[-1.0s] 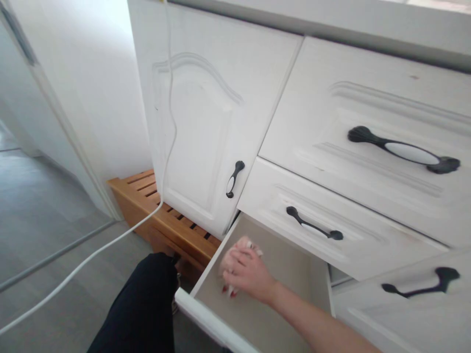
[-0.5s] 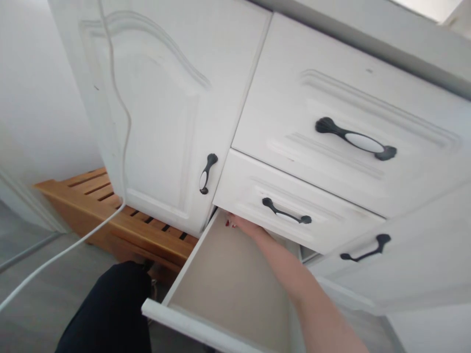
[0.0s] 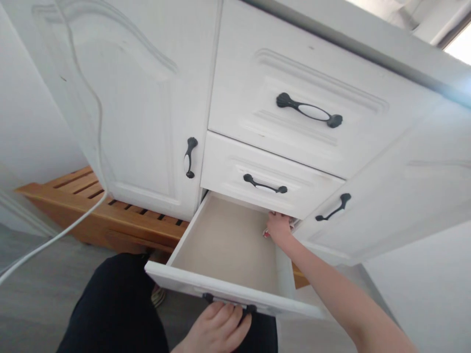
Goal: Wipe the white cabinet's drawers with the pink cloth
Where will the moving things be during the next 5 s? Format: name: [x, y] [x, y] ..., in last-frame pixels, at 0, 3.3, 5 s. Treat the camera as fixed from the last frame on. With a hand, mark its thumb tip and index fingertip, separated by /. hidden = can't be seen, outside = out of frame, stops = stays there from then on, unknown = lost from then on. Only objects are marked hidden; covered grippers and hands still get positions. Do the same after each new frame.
pink and white cloth: [274, 229] [255, 236] [155, 261]
right hand: [271, 226]/[268, 228] [267, 255]/[255, 236] [180, 275]/[147, 271]

